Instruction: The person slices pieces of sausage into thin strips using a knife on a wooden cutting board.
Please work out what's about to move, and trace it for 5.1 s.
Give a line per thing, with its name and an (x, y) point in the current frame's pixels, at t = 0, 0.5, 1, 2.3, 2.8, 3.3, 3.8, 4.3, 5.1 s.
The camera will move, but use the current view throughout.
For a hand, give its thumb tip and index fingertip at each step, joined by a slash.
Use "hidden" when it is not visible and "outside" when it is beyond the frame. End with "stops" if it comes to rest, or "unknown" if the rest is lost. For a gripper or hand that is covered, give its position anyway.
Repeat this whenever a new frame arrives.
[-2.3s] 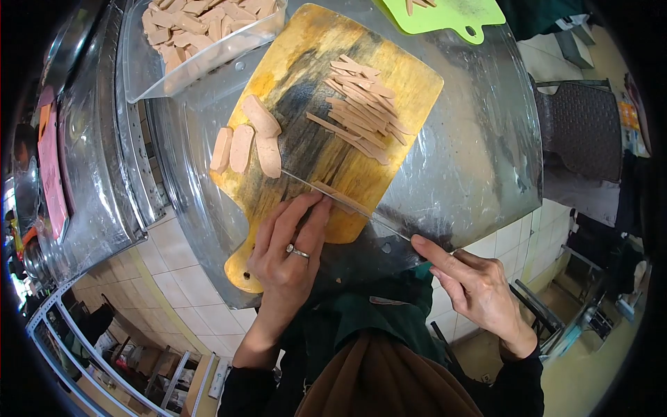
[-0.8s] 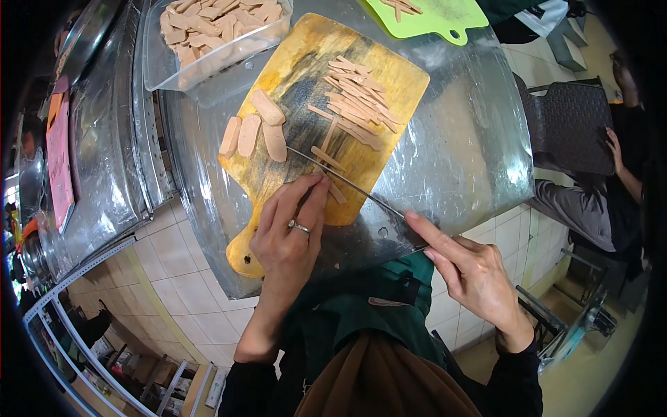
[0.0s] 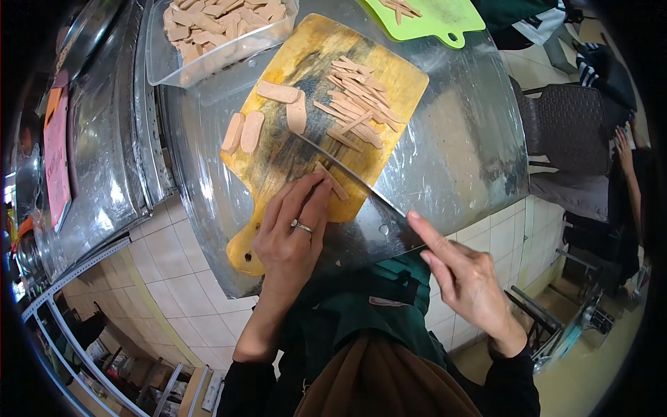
long kitchen knife: (379, 196) (370, 211) (368, 215) (373, 187) (390, 179) (401, 171) (393, 186) (368, 211) (368, 227)
flat oval sausage slice: (277, 92) (277, 92) (277, 92) (277, 92) (277, 92) (275, 87) (336, 203) (323, 191) (325, 194)
left hand: (316, 203)/(327, 181) (316, 204)/(327, 181) (315, 205)/(327, 181) (312, 200)/(317, 185) (278, 144)/(274, 122) (283, 101)/(274, 92) (318, 195)/(321, 179) (319, 222)/(324, 196) (322, 226)/(325, 204)
right hand: (426, 255)/(412, 212) (413, 277)/(402, 233) (411, 284)/(401, 233) (413, 244)/(400, 201) (430, 236)/(418, 195) (430, 220)/(422, 178) (425, 232)/(418, 192) (423, 265)/(406, 228) (436, 282)/(401, 232)

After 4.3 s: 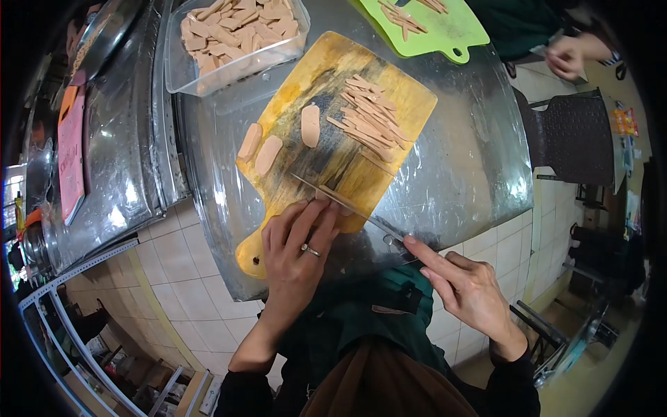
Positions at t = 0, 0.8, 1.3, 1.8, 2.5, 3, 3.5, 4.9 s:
long kitchen knife: (375, 222) (375, 238) (359, 209) (365, 222) (344, 198) (364, 220) (358, 225) (401, 180)
left hand: (328, 232)/(333, 206) (331, 235)/(334, 214) (332, 231)/(337, 205) (330, 231)/(334, 207) (330, 229)/(334, 207) (331, 229)/(331, 209) (329, 230)/(330, 209) (315, 126)/(307, 102)
right hand: (427, 275)/(411, 239) (439, 293)/(406, 243) (413, 253)/(395, 208) (422, 276)/(404, 232) (402, 246)/(381, 204) (415, 270)/(396, 229) (412, 272)/(389, 230) (437, 228)/(427, 189)

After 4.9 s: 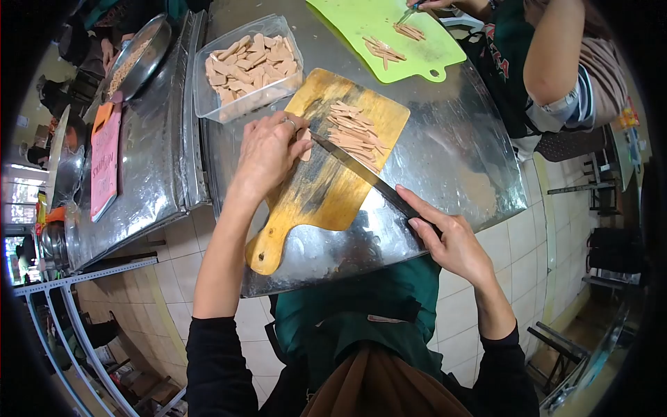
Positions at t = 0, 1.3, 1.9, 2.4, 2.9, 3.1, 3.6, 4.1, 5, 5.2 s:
long kitchen knife: (377, 182) (357, 220) (357, 194) (353, 216) (342, 197) (353, 200) (355, 214) (358, 212) (340, 211) (325, 193)
flat oval sausage slice: (304, 144) (327, 199) stops
flat oval sausage slice: (281, 167) (281, 167) (281, 167) (281, 167) (292, 158) (301, 158) (302, 166) (311, 147) stops
left hand: (308, 144)/(302, 126) (322, 224)/(323, 201) (321, 221)/(323, 199) (320, 221)/(320, 202) (321, 221)/(323, 200) (320, 220)/(322, 200) (312, 220)/(311, 204) (312, 222)/(315, 201) stops
right hand: (415, 224)/(401, 188) (404, 271)/(382, 229) (395, 244)/(378, 208) (397, 264)/(376, 222) (386, 241)/(367, 203) (395, 247)/(378, 212) (400, 260)/(381, 219) (402, 257)/(382, 218) (385, 258)/(362, 217) (373, 237)/(349, 196)

